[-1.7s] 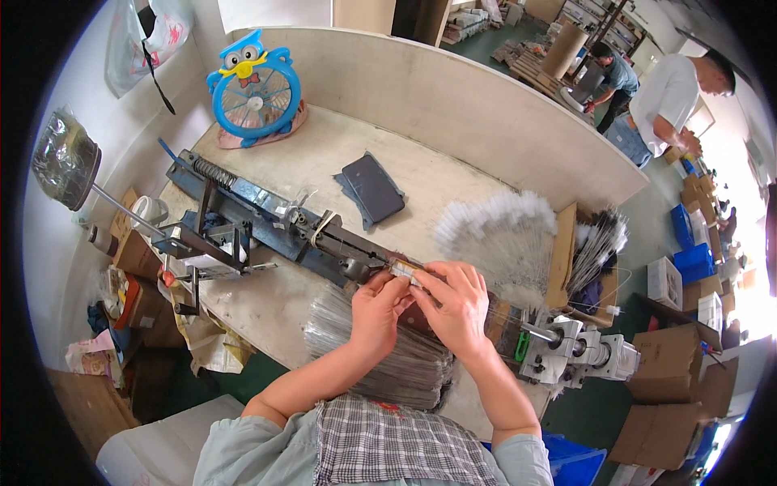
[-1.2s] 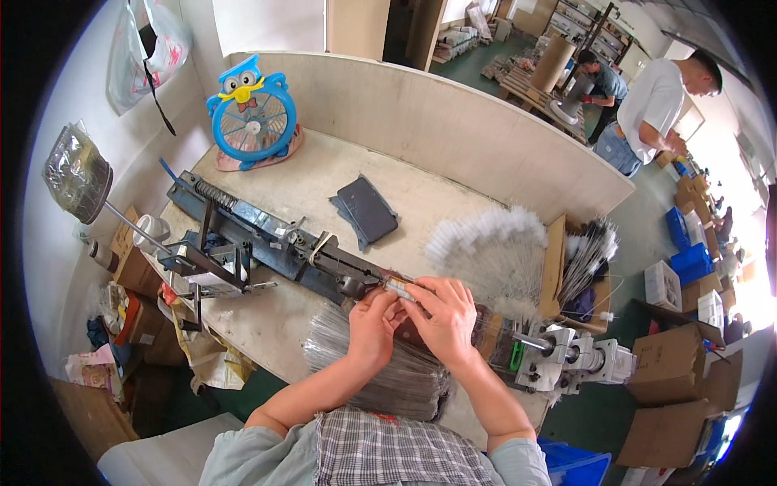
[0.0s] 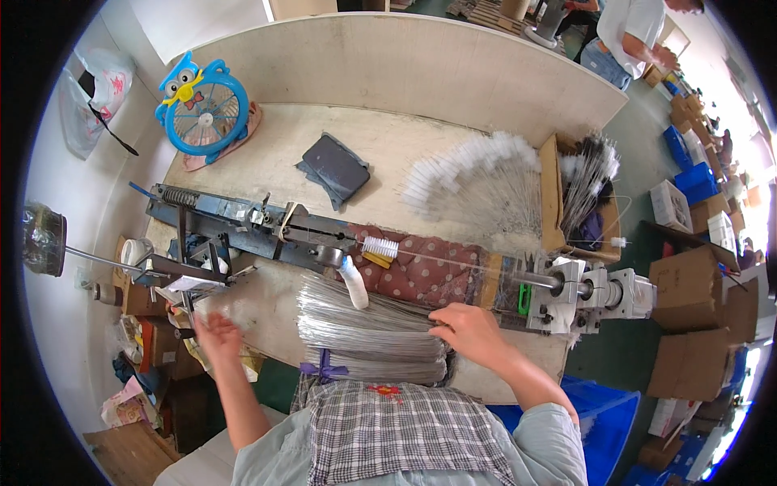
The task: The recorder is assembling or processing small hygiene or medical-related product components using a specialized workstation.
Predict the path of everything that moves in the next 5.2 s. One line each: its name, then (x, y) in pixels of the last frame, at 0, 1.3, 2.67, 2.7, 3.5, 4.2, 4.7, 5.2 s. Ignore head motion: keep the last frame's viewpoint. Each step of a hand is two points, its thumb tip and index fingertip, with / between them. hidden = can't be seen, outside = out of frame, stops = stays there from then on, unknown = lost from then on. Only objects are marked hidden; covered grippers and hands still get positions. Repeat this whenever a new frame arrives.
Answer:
white-wrapped clamp lever: (354, 284) (294, 271) (300, 277) (300, 276) (340, 270) (342, 282) (342, 282) hidden
small yellow bristle comb: (378, 260) (378, 260) hidden hidden (371, 253) (382, 289) (428, 254) (415, 251)
thin wire brush stem: hidden (414, 317) (459, 270) (458, 270) (440, 258) stops
white bristle tuft: hidden hidden hidden hidden hidden (245, 276) (405, 249) (373, 242)
left hand: (195, 312)/(205, 308) (286, 258)/(321, 277) (295, 264)/(319, 272) (289, 258)/(319, 267) (362, 281)/(348, 281) (241, 278)/(249, 281) (401, 260)/(411, 264) (371, 251)/(382, 253)
right hand: (436, 325)/(435, 316) (485, 321)/(478, 309) (357, 251)/(360, 247) (357, 250)/(361, 246) (376, 260)/(374, 244) (392, 292)/(386, 279) (440, 258)/(439, 244) (431, 257)/(432, 244)

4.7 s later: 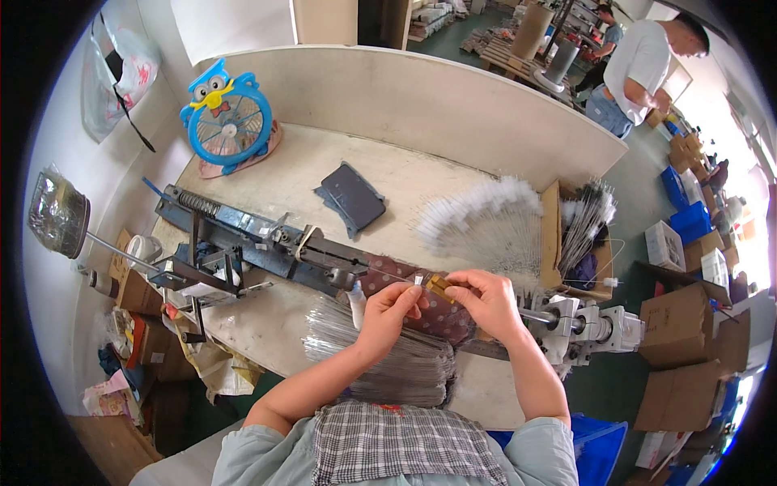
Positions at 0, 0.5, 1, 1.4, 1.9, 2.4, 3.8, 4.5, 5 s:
small yellow bristle comb: (439, 287) (431, 284) (399, 280) (396, 277) (395, 270) (387, 266) (397, 265) stops
white bristle tuft: (419, 281) (391, 272) (388, 272) (383, 272) (388, 270) (391, 277) (382, 273) (389, 271) (397, 276)
left hand: (414, 290)/(423, 295) (387, 280)/(397, 282) (384, 277)/(398, 289) (359, 274)/(383, 270) (388, 279)/(390, 275) (377, 279)/(385, 276) (377, 277)/(383, 277) (390, 278)/(389, 270) (348, 272)/(385, 270)
right hand: (451, 291)/(451, 279) (444, 290)/(446, 278) (405, 271)/(404, 267) (387, 285)/(393, 263) (411, 287)/(410, 273) (405, 289)/(402, 272) (396, 289)/(393, 271) (409, 287)/(406, 271) (424, 295)/(425, 283)

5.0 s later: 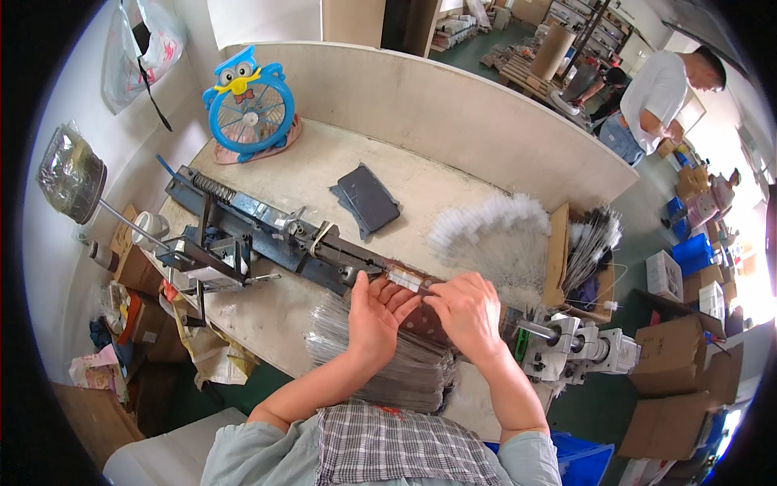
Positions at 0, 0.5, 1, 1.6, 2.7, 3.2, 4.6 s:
white-wrapped clamp lever: hidden (409, 301) (409, 301) (390, 302) (321, 280) stops
small yellow bristle comb: (407, 275) (400, 294) (394, 294) (394, 294) (394, 294) (394, 294) (403, 304)
thin wire brush stem: hidden hidden hidden hidden (482, 311) (403, 284) (425, 283)
black cutter crank handle: (194, 322) (194, 322) (175, 295) (196, 320) stops
left hand: (362, 273)/(397, 274) (370, 290)/(386, 289) (166, 298)/(176, 303) (385, 310)/(380, 299) (453, 310)/(457, 304) (411, 327)/(412, 317) (318, 286)/(314, 289)
right hand: (433, 301)/(436, 290) (446, 305)/(447, 291) (449, 364)/(450, 358) (472, 366)/(466, 357) (528, 307)/(529, 293) (434, 294)/(437, 288) (406, 309)/(413, 305)

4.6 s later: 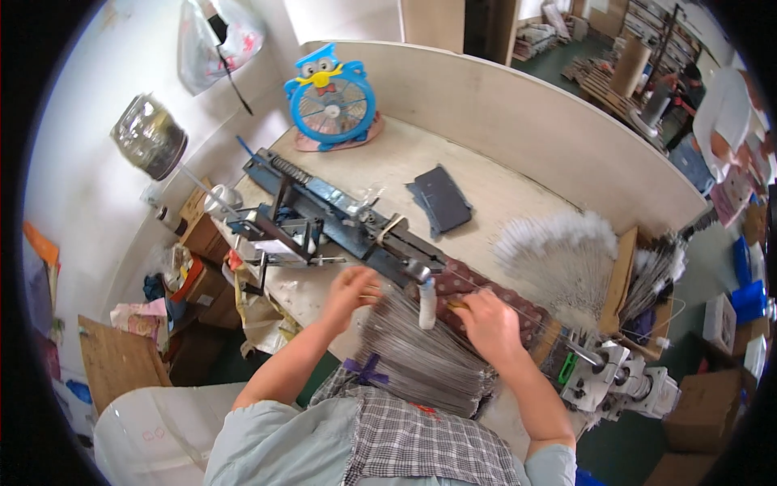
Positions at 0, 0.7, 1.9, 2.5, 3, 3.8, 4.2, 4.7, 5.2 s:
small yellow bristle comb: (456, 305) (493, 297) (468, 285) (467, 281) (465, 277) (462, 272) (469, 272) (462, 270) hidden
white bristle tuft: hidden (354, 274) (456, 274) (457, 273) (462, 275) (461, 276) (454, 273) (453, 275) (459, 276)
left hand: (376, 276)/(373, 278) (349, 280)/(354, 285) (451, 282)/(460, 293) (442, 277)/(457, 281) (456, 284)/(456, 283) (442, 277)/(455, 279) (448, 280)/(453, 279) stops
right hand: (458, 310)/(466, 307) (504, 305)/(510, 294) (472, 281)/(475, 277) (461, 288)/(467, 271) (477, 299)/(479, 283) (465, 294)/(475, 271) (467, 296)/(472, 281) (465, 292)/(466, 275) (467, 292)/(471, 274)

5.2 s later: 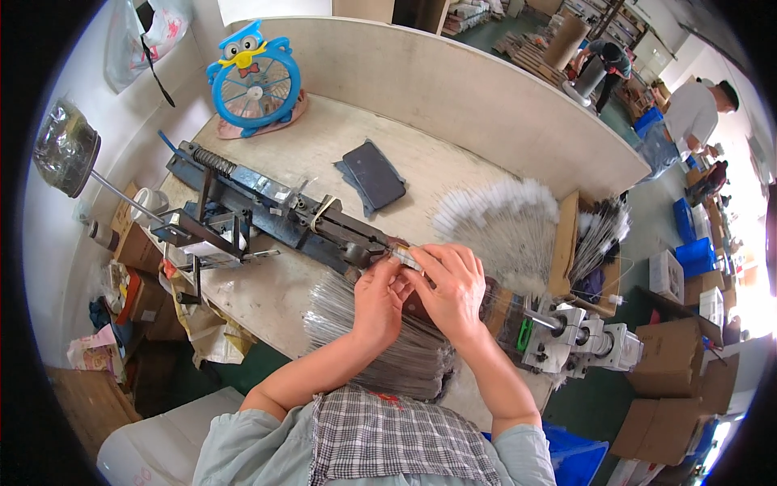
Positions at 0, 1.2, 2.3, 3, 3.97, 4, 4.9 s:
thin wire brush stem: hidden hidden hidden hidden (546, 279) (525, 246) (465, 287)
white bristle tuft: (407, 258) (413, 255) (433, 266) (433, 266) (433, 266) (433, 266) hidden
left hand: (394, 260)/(399, 260) (407, 265)/(403, 266) (273, 271)/(278, 261) (244, 274)/(253, 272) (414, 316)/(422, 323) (440, 326)/(442, 326) (350, 299)/(351, 292)
right hand: (415, 272)/(417, 253) (424, 277)/(427, 261) (425, 345)/(427, 332) (443, 342)/(444, 340) (576, 317)/(575, 299) (575, 310)/(575, 291) (388, 258)/(394, 258)

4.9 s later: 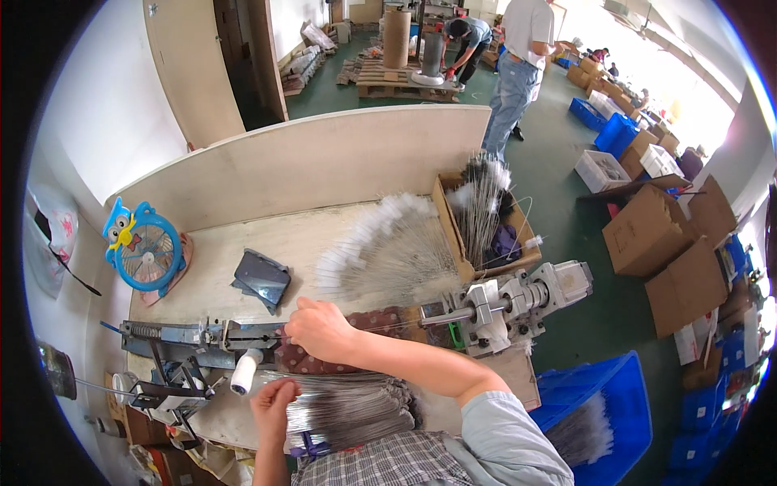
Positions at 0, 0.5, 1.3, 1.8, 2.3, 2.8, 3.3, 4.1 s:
white-wrapped clamp lever: (245, 372) (255, 374) (291, 367) (293, 371) (293, 371) (293, 371) hidden hidden
small yellow bristle comb: (317, 345) (317, 345) (317, 345) (327, 346) (337, 366) (342, 330) (314, 329) (309, 338)
thin wire brush stem: (376, 327) (373, 327) (350, 332) (350, 332) (350, 332) (350, 332) hidden hidden
white bristle tuft: hidden hidden hidden hidden (219, 388) (329, 337) (300, 335) (299, 337)
left hand: (291, 388)/(290, 381) (246, 357)/(279, 367) (317, 364)/(312, 363) (226, 391)/(238, 389) (220, 392)/(226, 395) (328, 347)/(335, 347) (301, 344)/(308, 346) (283, 344)/(302, 335)
right hand: (295, 342)/(300, 339) (294, 338)/(297, 336) (329, 367)/(319, 359) (330, 355)/(328, 339) (344, 369)/(342, 360) (353, 331)/(350, 321) (329, 330)/(327, 321) (306, 344)/(302, 326)

